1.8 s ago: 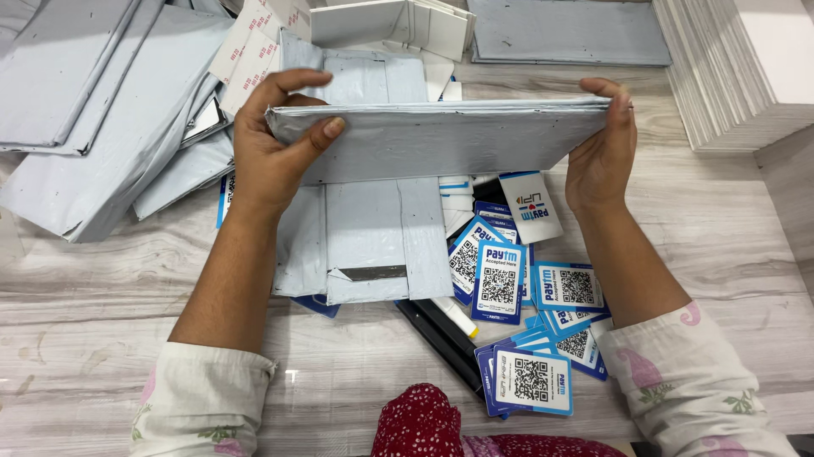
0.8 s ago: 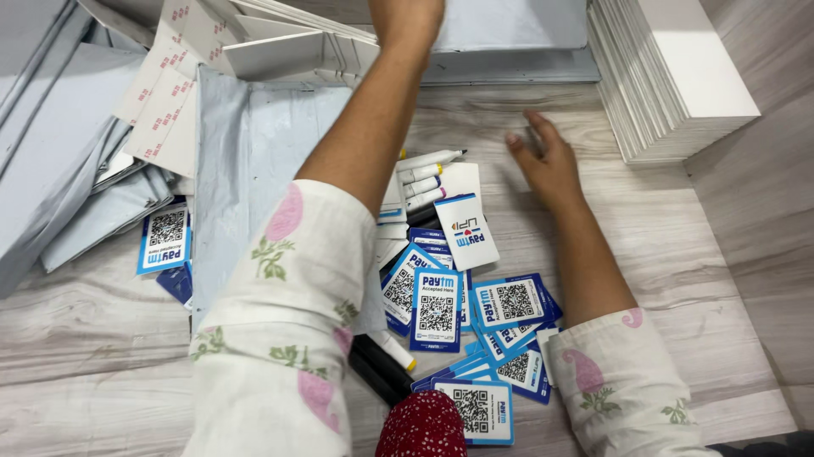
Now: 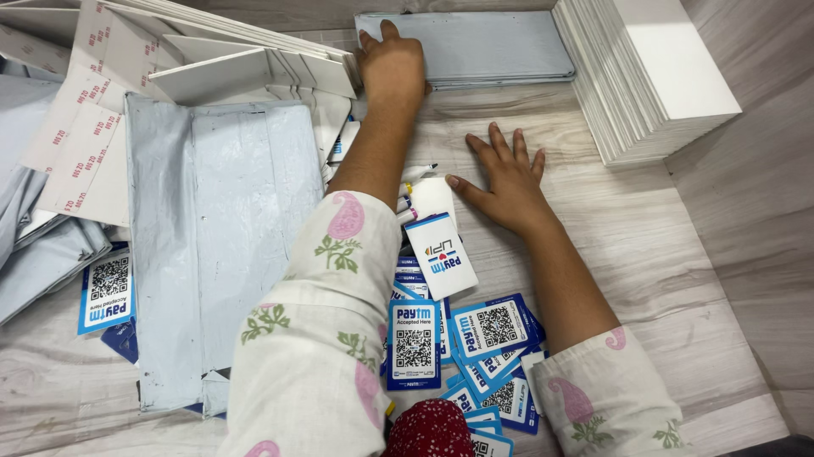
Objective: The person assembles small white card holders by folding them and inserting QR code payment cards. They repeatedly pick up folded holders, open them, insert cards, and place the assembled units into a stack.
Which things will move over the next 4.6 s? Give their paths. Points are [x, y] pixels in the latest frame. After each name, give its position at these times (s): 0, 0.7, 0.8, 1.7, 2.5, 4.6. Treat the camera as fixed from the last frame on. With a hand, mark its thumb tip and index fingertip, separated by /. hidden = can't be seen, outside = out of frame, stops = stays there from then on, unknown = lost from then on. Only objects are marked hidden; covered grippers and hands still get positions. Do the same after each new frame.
flat grey plastic envelope bundle: [471, 46] [419, 117] [419, 117] [419, 117] [419, 117] hidden
grey plastic envelope with dark strip: [223, 241] [253, 254] [250, 254] [299, 207] [360, 202] [481, 43]
left hand: [425, 92]/[410, 59] [251, 217]/[230, 187] [245, 240]/[219, 205] [181, 212]/[255, 193] [299, 202]/[333, 232] unknown
right hand: [450, 182]/[471, 139] [402, 190]/[393, 181] [373, 232]/[366, 210] [387, 207]/[388, 167] [437, 173]/[425, 161] [555, 52]/[555, 20]

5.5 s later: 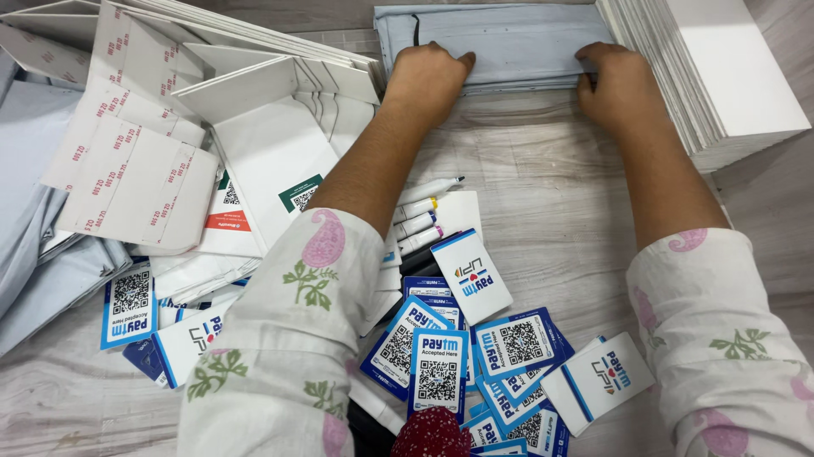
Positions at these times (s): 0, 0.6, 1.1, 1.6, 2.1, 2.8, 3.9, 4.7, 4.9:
grey plastic envelope with dark strip: [499, 44] [488, 57] [364, 274] stops
bunch of white folded QR holders: [273, 146] [273, 146] [273, 146] [273, 146] [293, 189] [339, 254] [396, 210] stops
left hand: [441, 83]/[469, 56] [437, 124]/[462, 82] [351, 232]/[354, 195] [217, 179]/[208, 125] [221, 142]/[220, 97] [302, 157]/[305, 149] [232, 189]/[183, 127] [320, 262]/[271, 147] [322, 287]/[270, 173]
right hand: [587, 80]/[584, 56] [518, 120]/[560, 70] [404, 259]/[403, 191] [346, 277]/[368, 210] [354, 281]/[364, 225] [389, 227]/[407, 178] [420, 209]/[433, 189] [424, 212]/[443, 188] [428, 212]/[443, 188]

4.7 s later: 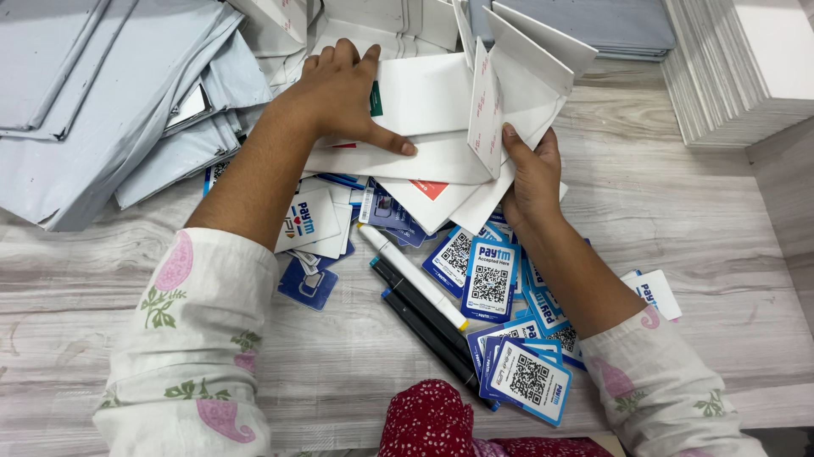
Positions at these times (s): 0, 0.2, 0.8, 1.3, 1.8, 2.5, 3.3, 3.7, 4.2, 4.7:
bunch of white folded QR holders: [477, 133] [473, 134] [446, 104] [456, 114] [426, 111] [423, 115] [468, 89] [646, 131] [758, 216] [734, 218]
white Paytm UPI card: [654, 294] [654, 294] [654, 294] [654, 294] [654, 294] [654, 294] [654, 294] [654, 294] [675, 271] [611, 202]
left hand: [402, 167]/[367, 58] [403, 188]/[366, 80] [364, 86]/[344, 71] [409, 126]/[400, 76] [361, 118]/[392, 58] [394, 109]/[389, 63] [415, 100]/[395, 43] [612, 171]/[582, 117] [648, 312]/[675, 288] [589, 239]/[621, 219]
right hand: [507, 129]/[522, 115] [508, 131]/[522, 115] [517, 127]/[524, 111] [508, 127]/[513, 103] [525, 136]/[518, 72] [484, 145]/[512, 83] [561, 113]/[600, 64] [690, 128]/[670, 126] [808, 197]/[804, 189] [764, 206]/outside

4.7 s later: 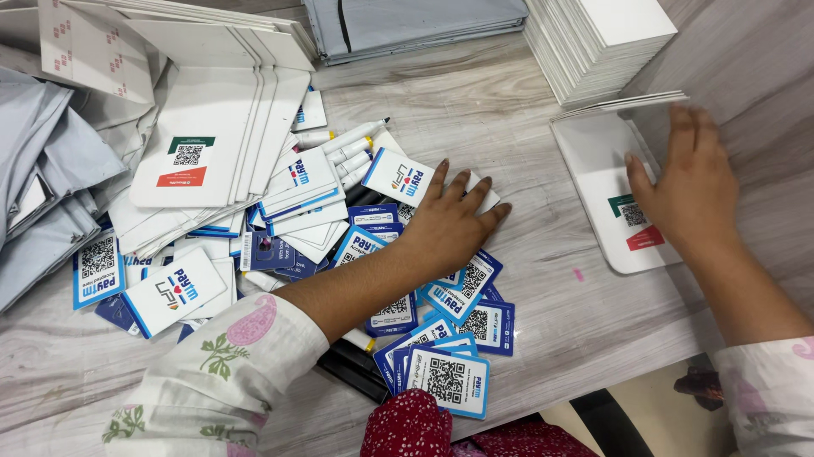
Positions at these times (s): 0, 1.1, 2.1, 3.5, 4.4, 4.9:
bunch of white folded QR holders: [214, 127] [214, 127] [228, 133] [278, 150] [284, 124] [240, 135]
left hand: [483, 232]/[509, 205] [421, 182]/[409, 132] [291, 187]/[247, 145] [285, 170]/[258, 159] [266, 157]/[225, 92] [210, 183]/[200, 108]
right hand: [632, 163]/[677, 113] [525, 163]/[532, 127] [323, 145]/[313, 147] [311, 163]/[312, 161] [313, 152]/[335, 118] [325, 142]/[333, 89]

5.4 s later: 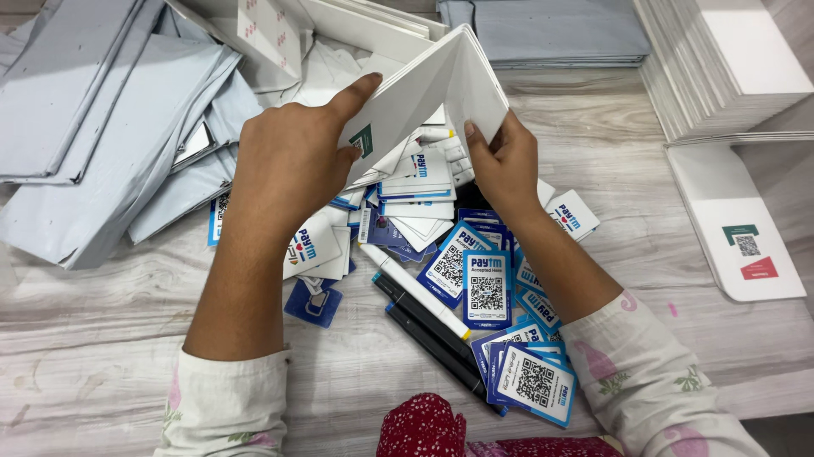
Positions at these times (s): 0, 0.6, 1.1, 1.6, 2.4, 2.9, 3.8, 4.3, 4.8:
bunch of white folded QR holders: [417, 102] [702, 235] [783, 239] [781, 214] [727, 218] stops
bunch of white QR holders with tape backing: [270, 44] [270, 44] [270, 44] [270, 44] [270, 44] [278, 47] [306, 85] [355, 111] [364, 116]
left hand: [356, 154]/[374, 75] [614, 284]/[601, 195] [686, 304]/[731, 252] [711, 294]/[722, 224] [649, 237]/[662, 181] [324, 94]/[305, 49] [284, 76]/[299, 64] [342, 101]/[363, 92] [356, 114]/[371, 99]
right hand: [470, 125]/[472, 113] [756, 143]/[750, 116] outside/[784, 158] [797, 143]/[807, 111] [748, 154]/[772, 75] [477, 131]/[484, 70] [436, 74]/[455, 83] [431, 97]/[451, 90] [451, 40]/[438, 1]

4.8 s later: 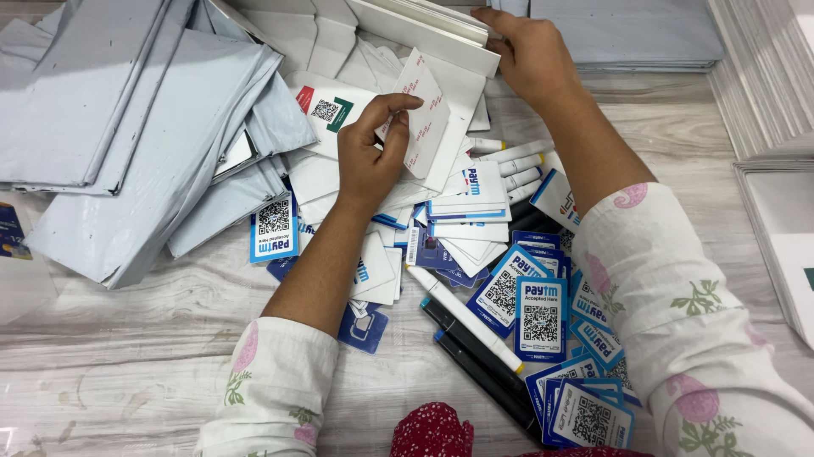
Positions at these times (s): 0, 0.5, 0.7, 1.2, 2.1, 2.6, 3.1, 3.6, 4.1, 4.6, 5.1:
bunch of white QR holders with tape backing: [407, 121] [397, 120] [398, 119] [460, 162] [426, 228] [480, 167] [491, 137] [552, 144] [809, 264] outside outside
left hand: [400, 118]/[415, 103] [354, 90]/[360, 75] [352, 90]/[360, 74] [429, 103]/[447, 86] [524, 188]/[515, 151] [453, 170]/[424, 104] [433, 180]/[459, 111] [507, 206]/[506, 120] [761, 324]/[722, 231] [780, 314]/[736, 235] [780, 288]/[727, 219]
right hand: [493, 44]/[483, 4] [506, 56]/[501, 44] [503, 82]/[518, 81] [536, 62]/[544, 72] [507, 208]/[502, 140] [563, 134]/[564, 100] [530, 163]/[548, 107] [629, 104]/[629, 94] outside outside outside

